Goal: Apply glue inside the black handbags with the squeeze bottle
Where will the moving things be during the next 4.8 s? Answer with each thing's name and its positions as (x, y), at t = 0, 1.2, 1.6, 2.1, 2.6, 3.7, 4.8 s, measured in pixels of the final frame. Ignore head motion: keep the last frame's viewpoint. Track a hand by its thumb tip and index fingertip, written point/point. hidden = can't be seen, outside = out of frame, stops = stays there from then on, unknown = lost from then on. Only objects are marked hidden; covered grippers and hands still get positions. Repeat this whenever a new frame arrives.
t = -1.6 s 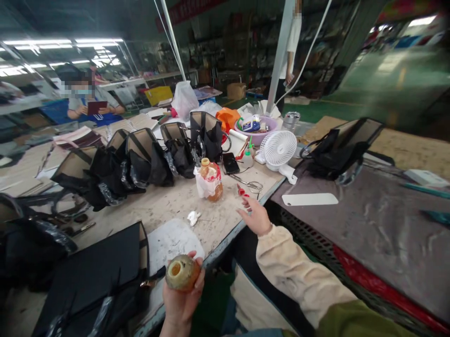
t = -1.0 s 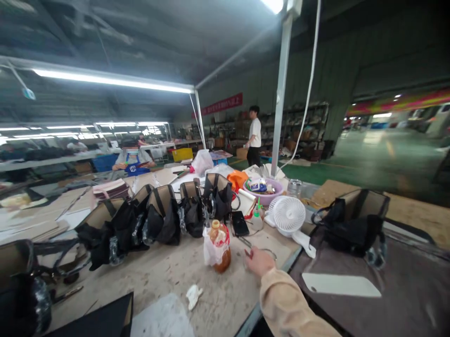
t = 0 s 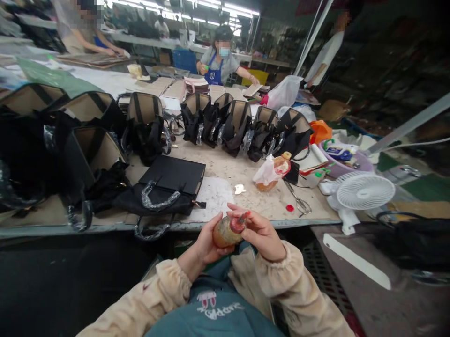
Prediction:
amber glue squeeze bottle: (226, 233) (217, 247) (218, 247) (207, 233) (214, 256) (209, 243) (223, 223)
red pointed nozzle cap: (238, 224) (218, 244) (221, 239) (215, 226) (213, 252) (204, 230) (240, 208)
left hand: (223, 214)/(236, 226) (219, 223)/(231, 241) (222, 226)/(231, 241) (200, 218)/(212, 225) (224, 234)/(230, 249) (214, 226)/(221, 238) (218, 210)/(226, 215)
right hand: (243, 232)/(233, 215) (238, 268)/(220, 215) (226, 253)/(217, 234) (214, 238)/(214, 219) (225, 267)/(208, 242) (214, 248)/(205, 216) (229, 215)/(227, 208)

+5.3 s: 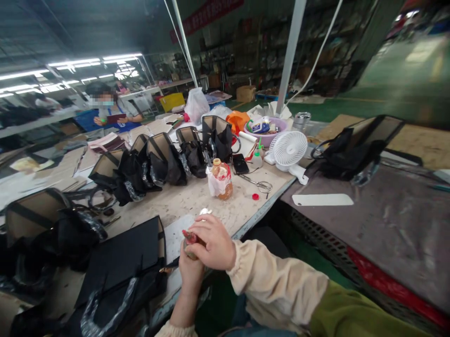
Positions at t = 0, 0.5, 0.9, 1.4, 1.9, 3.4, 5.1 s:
amber glue squeeze bottle: (187, 248) (182, 227) (183, 224) stops
red pointed nozzle cap: (191, 238) (177, 221) (176, 218) stops
glue refill bottle wrapped in white plastic: (220, 181) (220, 181) (220, 181) (220, 181) hidden (268, 202) (305, 239)
small round red cap: (255, 197) (256, 196) (257, 196) (234, 163) (225, 157) (287, 188) (325, 235)
right hand: (184, 250)/(185, 241) (236, 203)/(240, 186) (254, 198)/(254, 195) (233, 166)/(229, 160) (225, 160)/(222, 156) (279, 195)/(282, 188) (323, 240)/(322, 236)

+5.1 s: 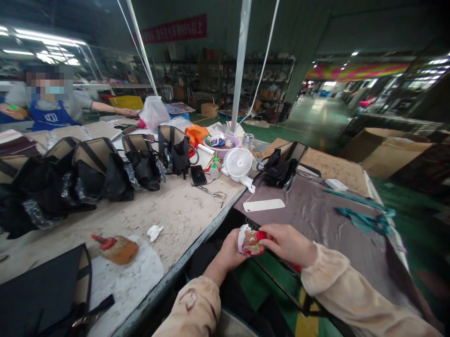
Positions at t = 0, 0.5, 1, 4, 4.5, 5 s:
amber glue squeeze bottle: (120, 250) (120, 250) (120, 250) (120, 253) (128, 255) (152, 243)
red pointed nozzle cap: (105, 242) (105, 242) (105, 242) (105, 245) (104, 252) (133, 239)
black handbag with plastic-wrapped handles: (39, 298) (39, 298) (39, 298) (39, 298) (39, 298) outside
left hand: (254, 253)/(247, 235) (252, 249)/(246, 235) (250, 253)/(245, 231) (140, 252)/(103, 258) (144, 249)/(124, 248) outside
right hand: (260, 240)/(260, 236) (257, 236)/(262, 238) (260, 254)/(259, 218) (197, 236)/(197, 227) (153, 247)/(150, 237) (148, 259)/(155, 238)

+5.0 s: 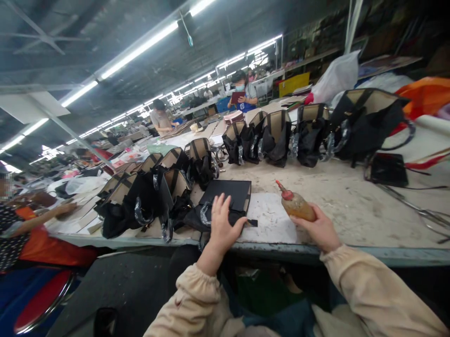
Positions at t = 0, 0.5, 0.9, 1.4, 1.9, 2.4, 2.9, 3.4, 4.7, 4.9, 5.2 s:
red pointed nozzle cap: (286, 194) (297, 195) (305, 199) stops
black handbag with plastic-wrapped handles: (225, 201) (224, 207) (228, 206) (226, 205) (234, 201) (240, 203) (240, 201) (239, 201) (236, 199) (235, 197) (232, 193)
left hand: (244, 221)/(231, 199) (199, 228)/(198, 214) (204, 223)/(201, 218) (202, 220)/(201, 216) unknown
right hand: (290, 217)/(298, 206) (290, 215)/(300, 209) (297, 228)/(308, 232) (240, 229)/(251, 196) (241, 224)/(244, 198) (248, 215)/(254, 194) (255, 218)/(255, 193) (255, 222)/(249, 195) (250, 229)/(246, 231) (243, 230)/(241, 224) (282, 219)/(277, 206)

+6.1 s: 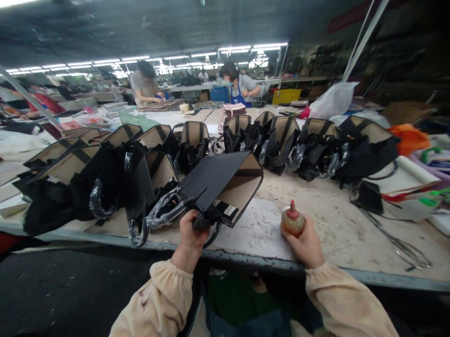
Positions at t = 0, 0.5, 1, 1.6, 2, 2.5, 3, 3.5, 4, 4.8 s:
amber glue squeeze bottle: (292, 223) (299, 219) (308, 212) (296, 235) (290, 232) (287, 233) (289, 233) (285, 225) (289, 229) (293, 226)
red pointed nozzle cap: (292, 213) (286, 205) (278, 195) (260, 222) (256, 222) (255, 224) (256, 223) (260, 214) (257, 223) (260, 219)
black handbag with plastic-wrapped handles: (219, 186) (206, 192) (214, 189) (218, 190) stops
left hand: (199, 210)/(198, 205) (193, 217)/(192, 212) (198, 215)/(197, 211) (198, 214)/(199, 207) (200, 213)/(201, 207) (200, 214)/(201, 209) (201, 215)/(201, 210) (201, 214)/(201, 210) (203, 215)/(201, 210) (198, 214)/(200, 209)

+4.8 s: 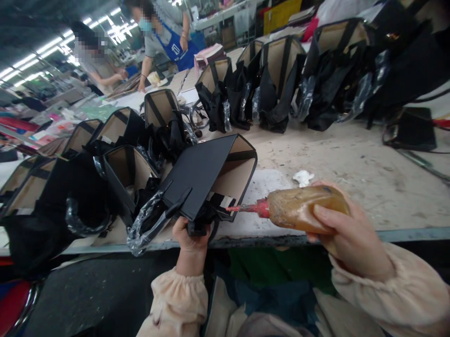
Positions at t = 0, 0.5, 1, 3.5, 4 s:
amber glue squeeze bottle: (308, 209) (294, 211) (291, 213) (298, 213) (297, 213)
red pointed nozzle cap: (259, 208) (252, 213) (250, 216) (257, 217) (257, 217)
right hand: (312, 208)/(312, 188) (296, 207)/(297, 192) (293, 208)/(294, 195) (299, 209)/(298, 196) (299, 209)/(298, 197)

